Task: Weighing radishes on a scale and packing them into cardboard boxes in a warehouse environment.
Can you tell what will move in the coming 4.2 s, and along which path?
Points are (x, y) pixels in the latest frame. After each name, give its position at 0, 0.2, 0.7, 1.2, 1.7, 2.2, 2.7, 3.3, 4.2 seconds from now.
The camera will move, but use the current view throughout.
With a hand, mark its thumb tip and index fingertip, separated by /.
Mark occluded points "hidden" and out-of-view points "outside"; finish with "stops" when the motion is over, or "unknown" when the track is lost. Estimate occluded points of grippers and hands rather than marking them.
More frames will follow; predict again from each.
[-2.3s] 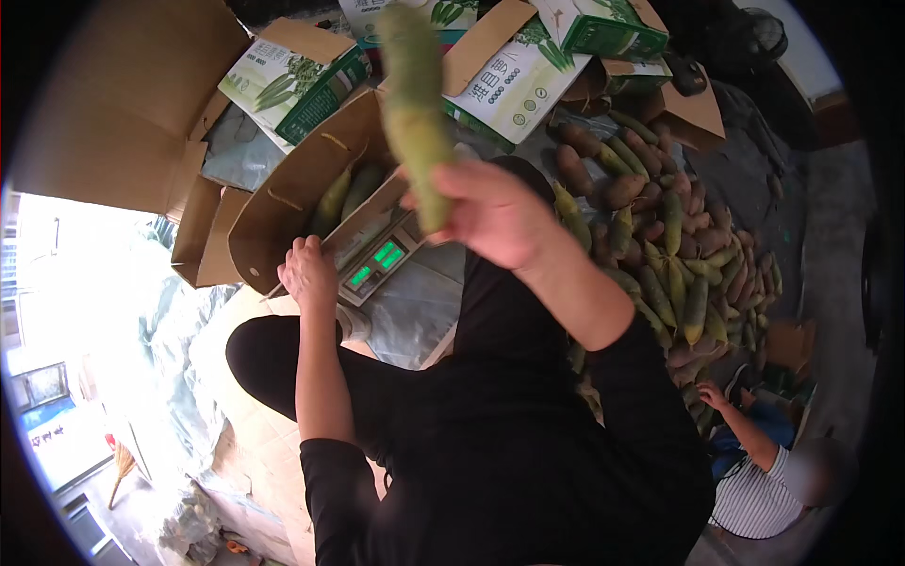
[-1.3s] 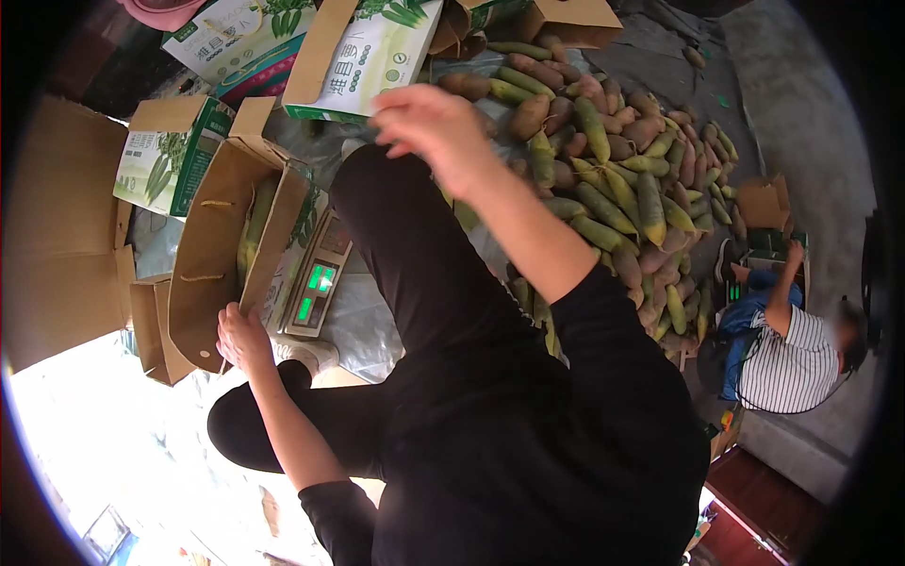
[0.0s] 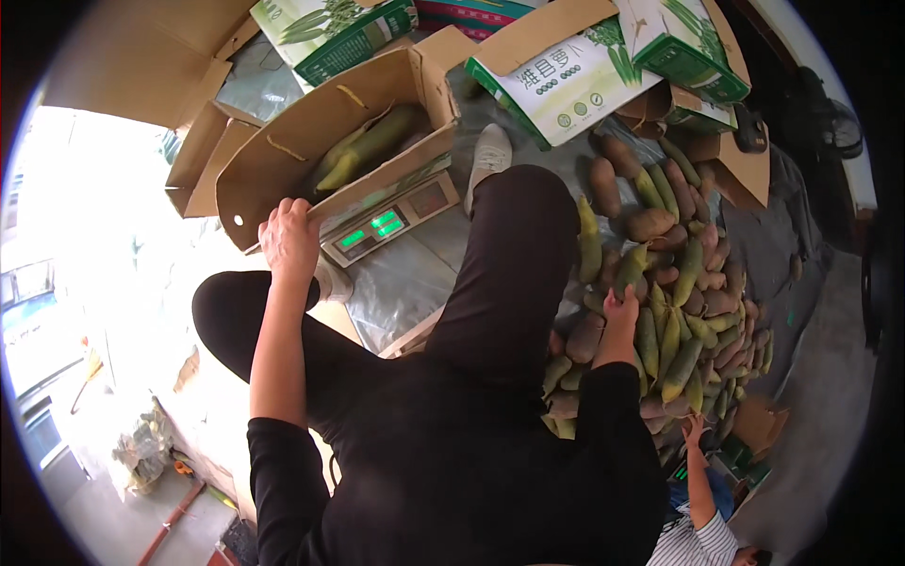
plump green radish: (629, 272) (620, 274) (578, 116) (414, 121) stops
slender green radish: hidden hidden hidden hidden hidden hidden hidden (591, 228) (333, 192)
left hand: (317, 220)/(307, 213) (319, 216)/(311, 210) (321, 218)/(313, 209) (325, 217)/(314, 206) (327, 222)/(318, 202) (258, 223)/(247, 197) (257, 217)/(250, 194) (264, 213)/(259, 187) (271, 220)/(260, 192)
right hand: (630, 284)/(623, 286) (624, 299)/(618, 297) (620, 167)/(615, 143) (532, 106)/(532, 92) (572, 291)/(563, 291) (525, 281)/(515, 284) (536, 297)/(525, 300) (594, 243)/(602, 236) (601, 231)/(602, 224)

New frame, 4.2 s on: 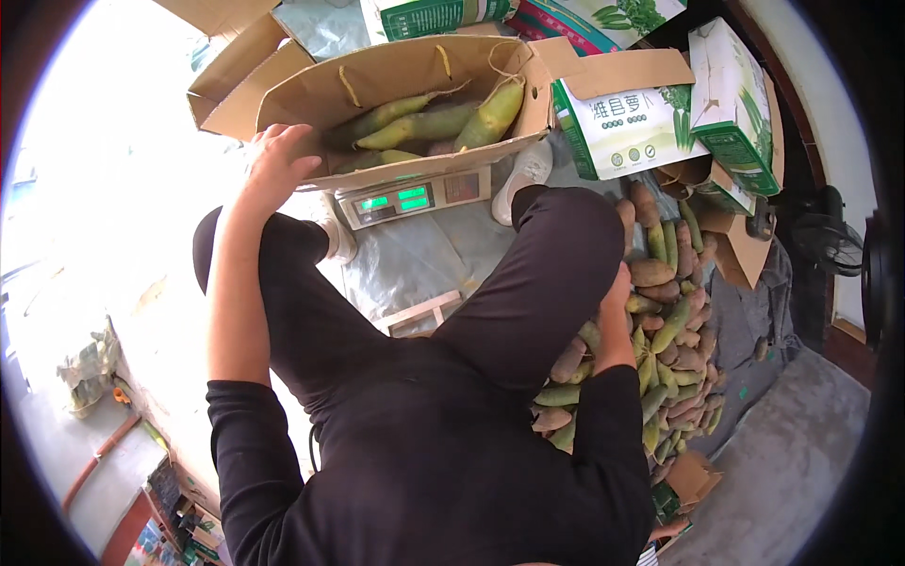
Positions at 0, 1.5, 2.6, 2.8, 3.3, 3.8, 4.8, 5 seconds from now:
green radish with thin root: hidden hidden hidden hidden (554, 240) (554, 240) (610, 238) (639, 195)
left hand: (308, 161)/(304, 128) (309, 156)/(303, 125) (294, 151)/(296, 119) (292, 149)/(292, 118) (275, 142)/(267, 110) (279, 152)/(272, 120) (296, 154)/(289, 120) (298, 154)/(289, 119)
right hand: (604, 265)/(607, 258) (580, 112)/(577, 103) (635, 214)/(632, 209) (591, 257)/(590, 256) (536, 308)/(534, 308) (518, 259)/(518, 260) (649, 225)/(656, 225) (691, 202)/(698, 198)

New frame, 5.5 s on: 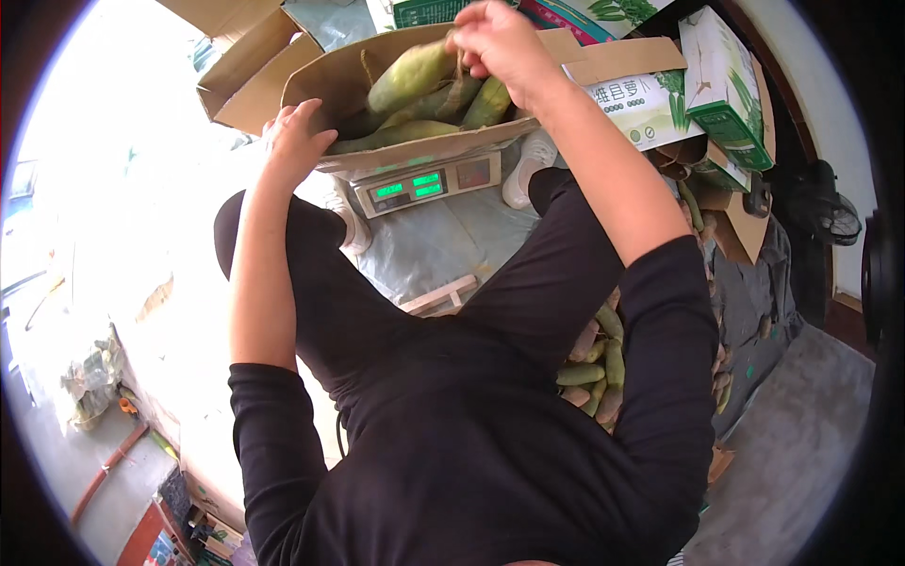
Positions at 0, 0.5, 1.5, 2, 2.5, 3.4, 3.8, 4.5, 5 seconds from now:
open cardboard box with rope handles: (417, 99) (418, 101) (418, 100) (405, 99) (319, 119) (277, 306) (235, 326) (270, 325) (282, 388)
green radish with thin root: (412, 76) (383, 103) (383, 103) (383, 103) (383, 103) (383, 103) (383, 103) (383, 103) hidden
left hand: (326, 135)/(316, 102) (320, 136)/(306, 101) (304, 123)/(287, 121) (299, 130)/(291, 145) (227, 178)/(226, 199) (262, 394)/(271, 403) (264, 272)/(256, 254) (332, 269)/(319, 260) (360, 390)/(353, 374)
right hand: (457, 30)/(456, 27) (574, 57)/(577, 54) (535, 80)/(546, 89) (530, 75)/(540, 84) (439, 66)/(454, 72) (279, 171)/(280, 169) (422, 99)/(420, 96) (477, 120)/(473, 112) (493, 132)/(487, 123)

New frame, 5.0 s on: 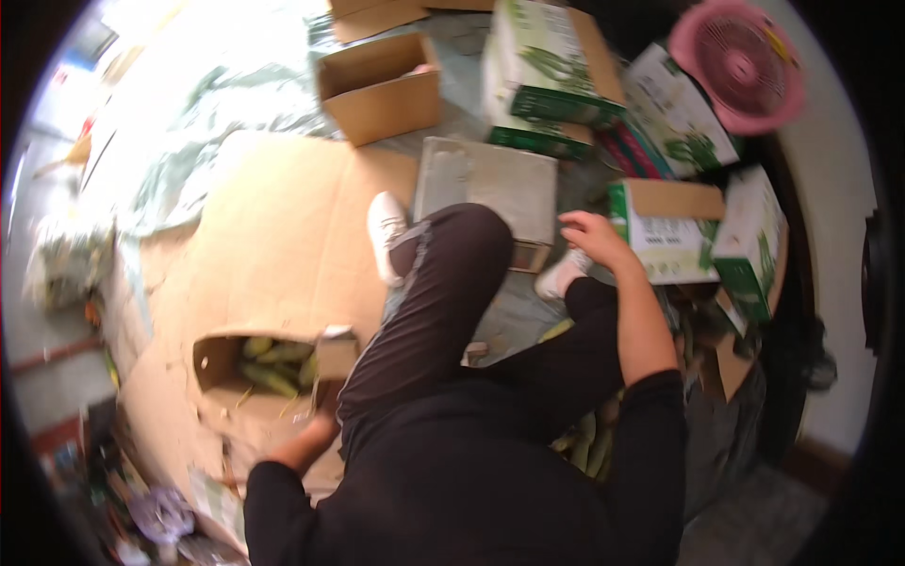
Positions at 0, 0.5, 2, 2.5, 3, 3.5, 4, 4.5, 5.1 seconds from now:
open cardboard box with rope handles: (271, 375) (276, 407) stops
water bottle with teal and pink lid: (420, 69) (420, 69) (406, 79) (446, 47) (534, 206) (538, 303) (519, 431) (580, 513) hidden
left hand: (348, 407)/(346, 390) (338, 434)/(337, 429) (408, 82)/(404, 78) (424, 28)/(425, 15) (561, 203)/(575, 178) (592, 368)/(622, 301) (592, 463)/(634, 397) outside/(659, 564) outside/(665, 548)
right hand: (564, 233)/(561, 223) (549, 230)/(548, 216) (544, 238)/(549, 221) (536, 216)/(548, 167) (520, 265)/(550, 177) (517, 351)/(549, 250) (487, 428)/(527, 350) (497, 474)/(535, 423) (500, 477)/(539, 431)

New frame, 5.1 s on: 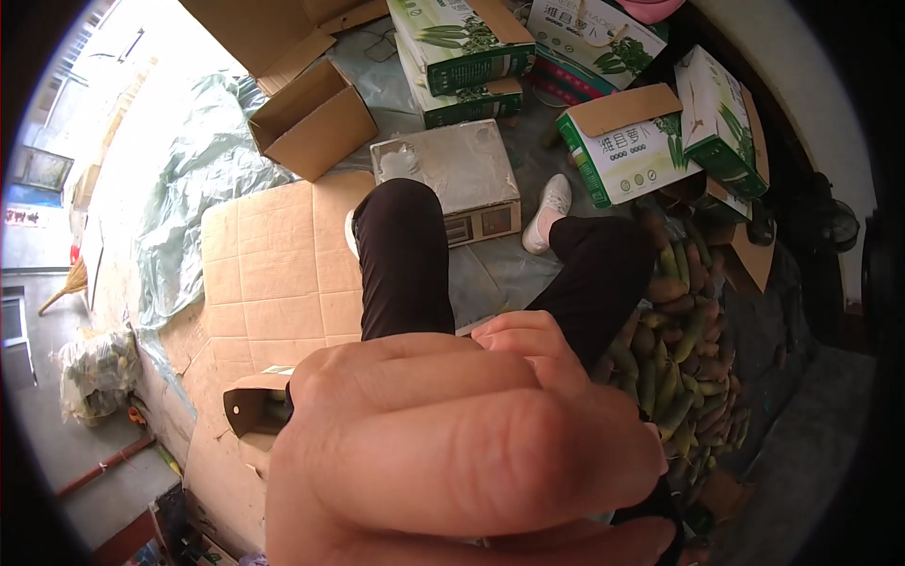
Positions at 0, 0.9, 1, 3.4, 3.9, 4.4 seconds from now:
left hand: outside/(627, 471) outside/(597, 523) (615, 545)/(606, 509) unknown
right hand: (479, 426)/(491, 363) (479, 420)/(485, 357) (478, 415)/(482, 353) (479, 419)/(485, 357) (476, 420)/(485, 350) (483, 413)/(493, 329)

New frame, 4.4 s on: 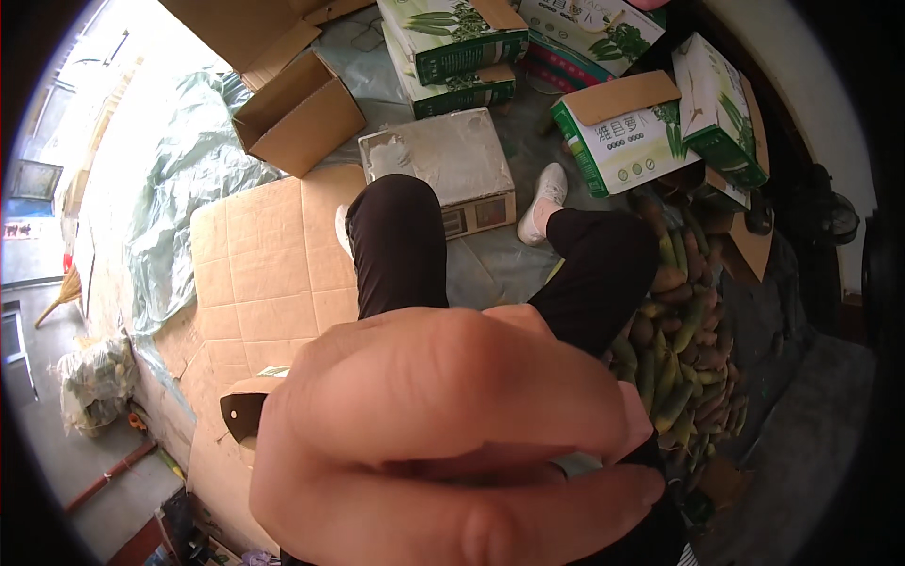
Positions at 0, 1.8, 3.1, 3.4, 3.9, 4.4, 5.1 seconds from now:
water bottle with teal and pink lid: (573, 460) hidden (554, 400) (551, 398) (521, 316) (494, 250) (488, 208)
left hand: outside/(591, 508) (545, 558)/(572, 485) outside/(617, 472) (586, 522)/(620, 442) (500, 192)/(488, 250) (500, 405)/(529, 241) (470, 222)/(487, 165)

